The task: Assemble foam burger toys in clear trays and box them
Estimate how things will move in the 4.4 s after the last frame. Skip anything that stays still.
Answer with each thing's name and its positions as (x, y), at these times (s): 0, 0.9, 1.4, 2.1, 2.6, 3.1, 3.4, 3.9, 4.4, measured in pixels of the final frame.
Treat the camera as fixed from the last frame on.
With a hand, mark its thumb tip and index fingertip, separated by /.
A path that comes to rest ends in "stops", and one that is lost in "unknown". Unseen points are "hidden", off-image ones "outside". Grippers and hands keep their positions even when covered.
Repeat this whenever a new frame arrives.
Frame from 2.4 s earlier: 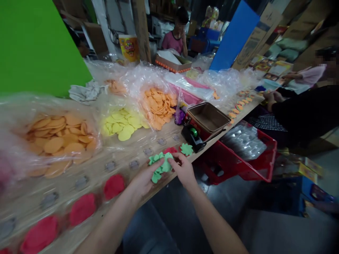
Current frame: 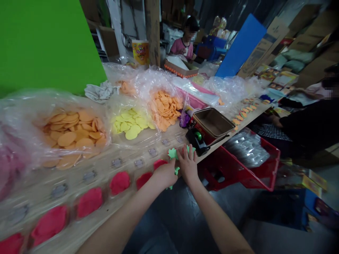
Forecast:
first handful of green foam lettuce: (174, 176) (151, 183) (158, 179) (132, 179) (127, 204) (119, 195) (115, 203) hidden hidden
green foam lettuce piece: hidden hidden hidden hidden hidden (148, 189) (144, 174) (144, 182) (145, 185)
left hand: (174, 174)/(175, 162) (153, 184)/(156, 169) (155, 181)/(159, 167) (137, 169)/(140, 167) (133, 197)/(137, 192) (132, 190)/(132, 187) (122, 198)/(127, 192) (131, 210)/(144, 187) (128, 214)/(141, 194)
right hand: (180, 158)/(177, 149) (162, 164)/(160, 161) (174, 174)/(167, 163) (174, 180)/(166, 168) (165, 168)/(158, 159) (149, 184)/(151, 179) (146, 178)/(144, 174) (152, 196)/(151, 178) (152, 198)/(152, 182)

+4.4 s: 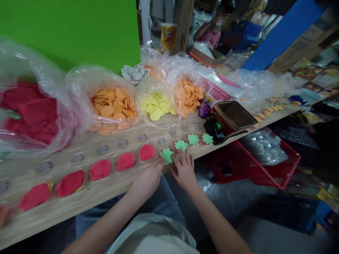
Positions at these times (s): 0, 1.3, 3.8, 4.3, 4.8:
second handful of green foam lettuce: hidden hidden outside outside (52, 169)
left hand: (158, 172)/(168, 161) (143, 169)/(144, 151) outside outside (52, 168)/(56, 159)
right hand: (174, 167)/(174, 155) (147, 164)/(150, 150) (137, 174)/(127, 172) (13, 178)/(29, 164) (112, 158)/(114, 147)

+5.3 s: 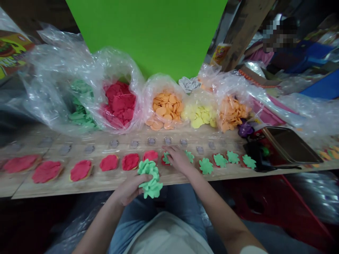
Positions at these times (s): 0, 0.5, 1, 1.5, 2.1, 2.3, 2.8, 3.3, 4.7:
second handful of green foam lettuce: (150, 179) (162, 175) (149, 168) (159, 182) (165, 180) (165, 180) (143, 167) (109, 173) (140, 178)
green foam lettuce piece: hidden hidden hidden hidden hidden hidden hidden (154, 160) (146, 157)
left hand: (153, 177)/(155, 173) (166, 174)/(166, 162) (150, 166)/(152, 163) (160, 179)/(163, 176) (167, 178)/(168, 173) (167, 177)/(168, 173) (141, 160)/(144, 158) (119, 170)/(121, 166) (139, 188)/(143, 161)
right hand: (168, 156)/(162, 146) (171, 165)/(172, 153) (167, 160)/(167, 150) (170, 163)/(169, 157) (168, 162)/(167, 155) (169, 162)/(167, 157) (154, 162)/(152, 160) (156, 150)/(157, 149) (151, 169)/(149, 159)

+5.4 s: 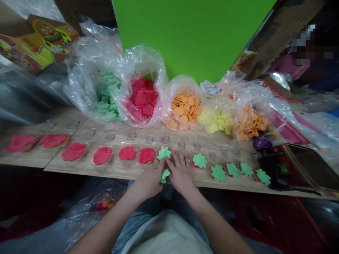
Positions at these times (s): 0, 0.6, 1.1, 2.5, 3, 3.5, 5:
second handful of green foam lettuce: (165, 176) (140, 160) (116, 165) (126, 177) (137, 186) (123, 172) (118, 170)
green foam lettuce piece: hidden hidden (150, 146) (142, 160) stops
green foam lettuce piece: hidden hidden hidden hidden hidden (131, 171) (124, 151)
left hand: (157, 185)/(166, 160) (140, 160)/(145, 156) (121, 167)/(121, 163) (127, 180)/(132, 159) (131, 198)/(140, 168) (120, 169)/(132, 165) (113, 178)/(120, 156)
right hand: (170, 172)/(166, 159) (146, 166)/(149, 152) (149, 148)/(147, 146) (148, 161)/(148, 149) (147, 162)/(145, 154) (136, 165)/(136, 159) (126, 165)/(126, 153)

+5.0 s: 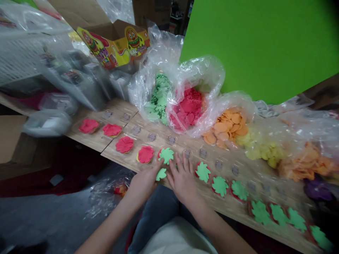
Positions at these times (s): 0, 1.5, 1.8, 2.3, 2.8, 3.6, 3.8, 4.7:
second handful of green foam lettuce: (161, 174) (127, 156) (127, 167) (135, 172) (136, 167) hidden hidden hidden
green foam lettuce piece: hidden (127, 163) (130, 157) (122, 165) stops
green foam lettuce piece: hidden hidden hidden hidden hidden (119, 159) (123, 146) (142, 157)
left hand: (155, 181)/(163, 161) (138, 158)/(135, 155) (130, 166)/(133, 160) (130, 173)/(138, 163) (130, 168)/(139, 160) (126, 162)/(125, 154) (109, 155)/(111, 152) (122, 161)/(125, 149)
right hand: (169, 172)/(169, 159) (146, 156)/(146, 153) (149, 151)/(147, 144) (149, 168)/(146, 155) (149, 173)/(146, 161) (126, 154)/(128, 155) (127, 143)/(127, 144) (137, 145)/(131, 135)

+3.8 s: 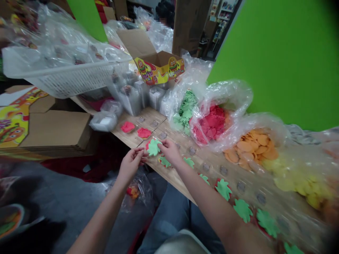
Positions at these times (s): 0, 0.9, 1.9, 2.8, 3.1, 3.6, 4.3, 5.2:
green foam lettuce piece: (154, 147) (167, 160) stops
green foam lettuce piece: hidden hidden hidden hidden hidden hidden (151, 144) (144, 131)
left hand: (145, 152)/(144, 150) (151, 160)/(154, 150) (152, 163)/(154, 148) (187, 119)/(186, 111) (184, 120)/(182, 116) (190, 107)/(188, 108) (134, 147)/(135, 147) (133, 146)/(142, 132)
right hand: (158, 145)/(157, 146) (164, 149)/(160, 139) (163, 153)/(160, 143) (203, 176)/(194, 164) (209, 180)/(200, 167) (211, 177)/(204, 171) (154, 142)/(153, 139) (155, 139)/(150, 133)

